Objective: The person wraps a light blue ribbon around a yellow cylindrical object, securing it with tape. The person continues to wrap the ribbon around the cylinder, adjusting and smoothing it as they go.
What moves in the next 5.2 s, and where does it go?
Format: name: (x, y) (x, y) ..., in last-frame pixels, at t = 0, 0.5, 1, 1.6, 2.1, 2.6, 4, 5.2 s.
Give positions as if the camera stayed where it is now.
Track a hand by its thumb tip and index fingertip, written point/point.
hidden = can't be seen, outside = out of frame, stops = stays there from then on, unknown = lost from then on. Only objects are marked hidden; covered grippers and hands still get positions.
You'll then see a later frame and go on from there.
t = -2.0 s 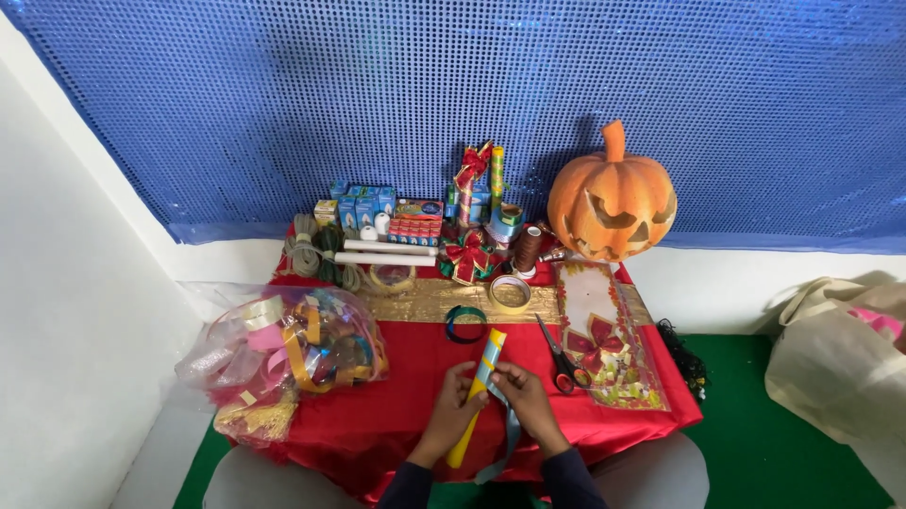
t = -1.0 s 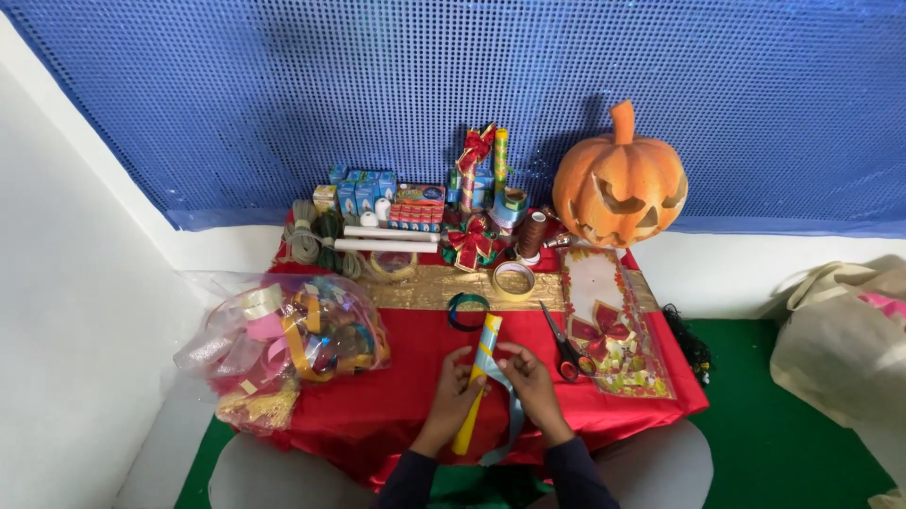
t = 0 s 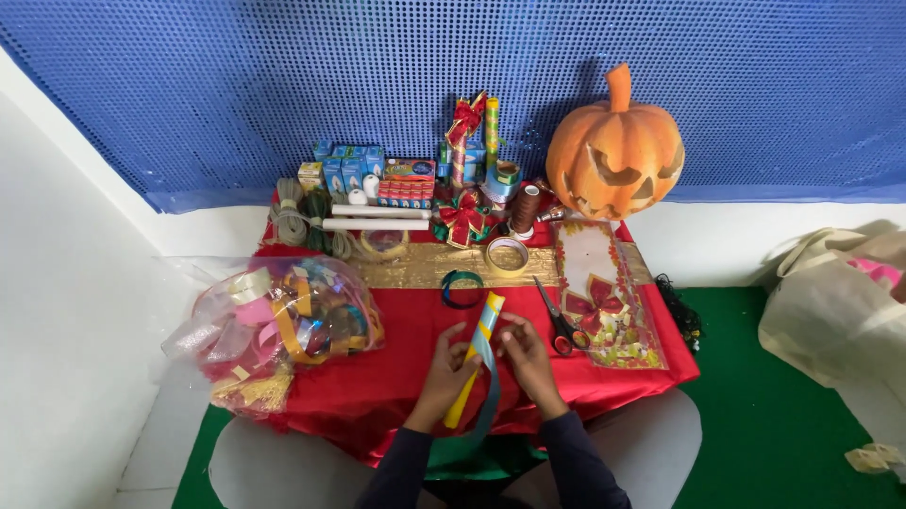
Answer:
yellow cylinder: (473, 361) (468, 366) (461, 362) (461, 371) (459, 373) (463, 370) (461, 386) (460, 394)
light blue ribbon: (494, 378) (512, 370) (527, 356) (535, 350) (530, 354) (503, 380) (512, 378) (510, 394)
left hand: (480, 355)/(465, 325) (478, 350)/(476, 332) (477, 353)/(471, 351) (464, 342)/(455, 333) (435, 332)/(462, 325) (465, 340)/(472, 334) (465, 357)/(479, 352) (481, 349)/(485, 349)
right hand: (507, 332)/(504, 312) (504, 343)/(508, 309) (524, 335)/(524, 307) (533, 333)/(531, 308) (537, 332)/(528, 308) (509, 339)/(497, 328) (538, 326)/(532, 312) (500, 340)/(501, 337)

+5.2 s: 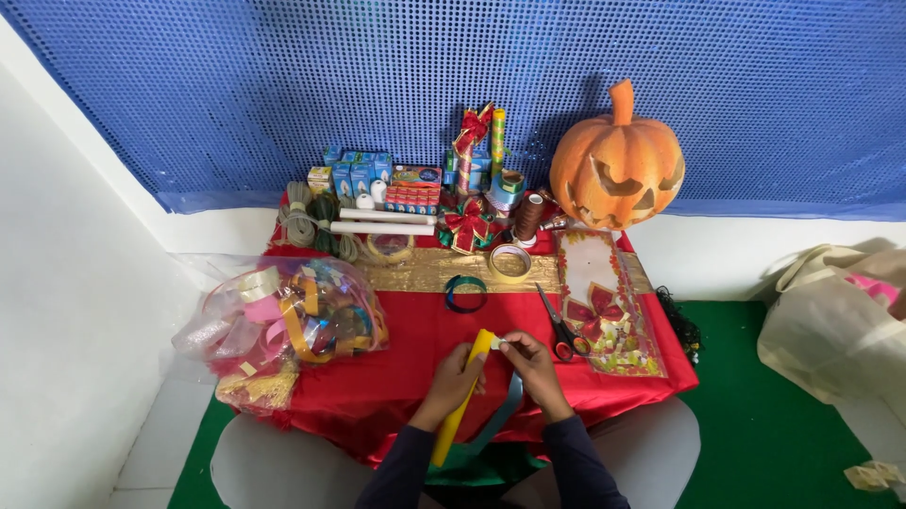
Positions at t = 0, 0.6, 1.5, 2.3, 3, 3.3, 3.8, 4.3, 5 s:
left hand: (483, 353)/(486, 354) (489, 355)/(488, 352) (483, 350)/(490, 359) (493, 358)/(492, 358) (488, 363)/(489, 354) (495, 369)/(486, 354) (493, 371)/(495, 363) (500, 363)/(496, 370) (493, 362)/(488, 376)
right hand: (502, 344)/(503, 342) (510, 343)/(510, 344) (526, 344)/(527, 336) (502, 348)/(501, 345) (506, 354)/(507, 350) (497, 358)/(494, 346) (497, 360)/(496, 355) (497, 362)/(495, 357) (495, 364)/(493, 362)

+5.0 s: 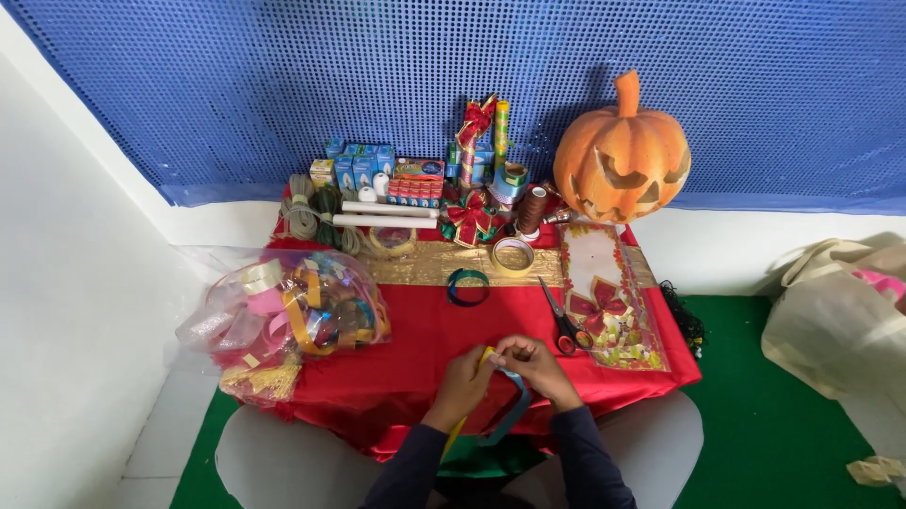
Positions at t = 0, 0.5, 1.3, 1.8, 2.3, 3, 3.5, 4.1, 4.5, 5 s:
left hand: (494, 355)/(489, 369) (486, 349)/(489, 373) (484, 350)/(488, 376) (479, 345)/(489, 372) (467, 341)/(483, 340) (463, 337)/(471, 334) (458, 335)/(469, 335) (455, 344)/(464, 332) (463, 352)/(459, 328) (471, 346)/(465, 318)

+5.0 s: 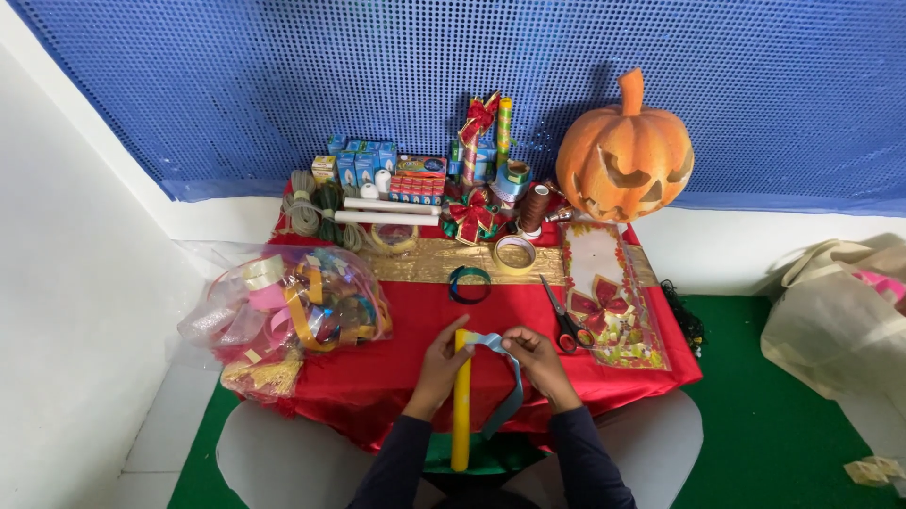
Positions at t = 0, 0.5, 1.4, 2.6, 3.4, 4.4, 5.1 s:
left hand: (473, 343)/(466, 315) (465, 341)/(451, 314) (479, 344)/(457, 313) (493, 356)/(473, 314) (501, 367)/(487, 330) (487, 354)/(481, 326) (483, 352)/(488, 327)
right hand: (501, 340)/(499, 338) (500, 339)/(498, 336) (499, 336)/(493, 318) (491, 347)/(491, 348) (499, 332)/(499, 332) (502, 339)/(505, 315) (505, 337)/(509, 318)

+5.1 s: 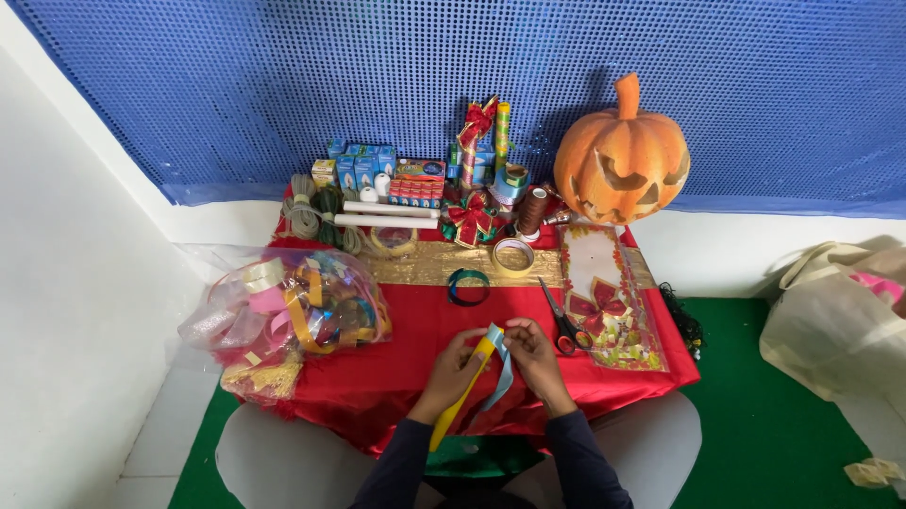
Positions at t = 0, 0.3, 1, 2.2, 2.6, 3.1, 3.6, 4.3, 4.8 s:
light blue ribbon: (505, 373) (505, 374) (504, 378) (498, 385) (515, 393) (514, 391) stops
left hand: (482, 354)/(487, 329) (479, 352)/(486, 328) (477, 353)/(487, 331) (483, 352)/(478, 326) (474, 350)/(480, 331) (486, 362)/(478, 325) (474, 355)/(463, 319) (472, 348)/(465, 326) (464, 339)/(467, 324)
right hand: (504, 340)/(508, 321) (503, 340)/(507, 322) (500, 339)/(498, 328) (502, 346)/(501, 320) (497, 344)/(495, 329) (496, 345)/(496, 324) (492, 349)/(497, 321) stops

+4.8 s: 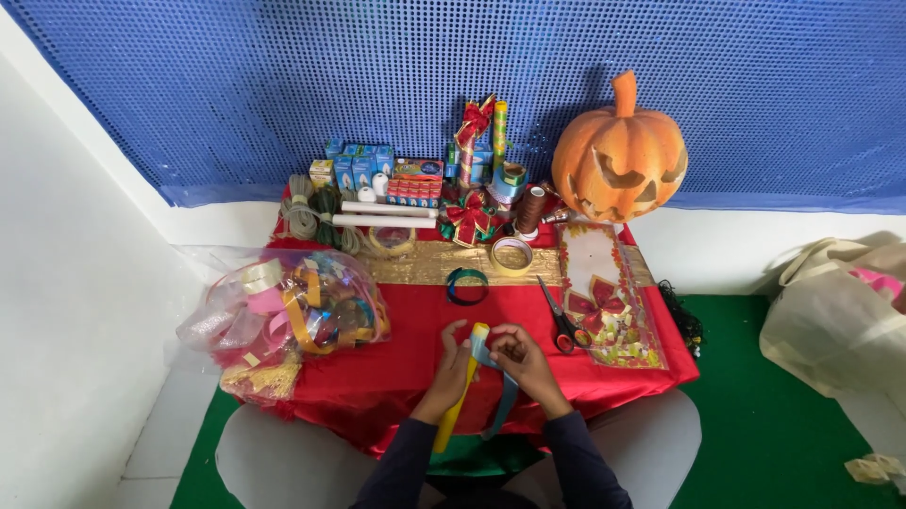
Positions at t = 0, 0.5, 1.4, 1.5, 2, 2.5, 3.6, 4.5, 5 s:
right hand: (491, 354)/(493, 328) (492, 352)/(496, 329) (485, 359)/(487, 324) (487, 359)/(488, 325) (476, 362)/(477, 355) (483, 368)/(481, 366) (484, 364)/(482, 362) (481, 356)/(477, 350) (477, 360)/(479, 350)

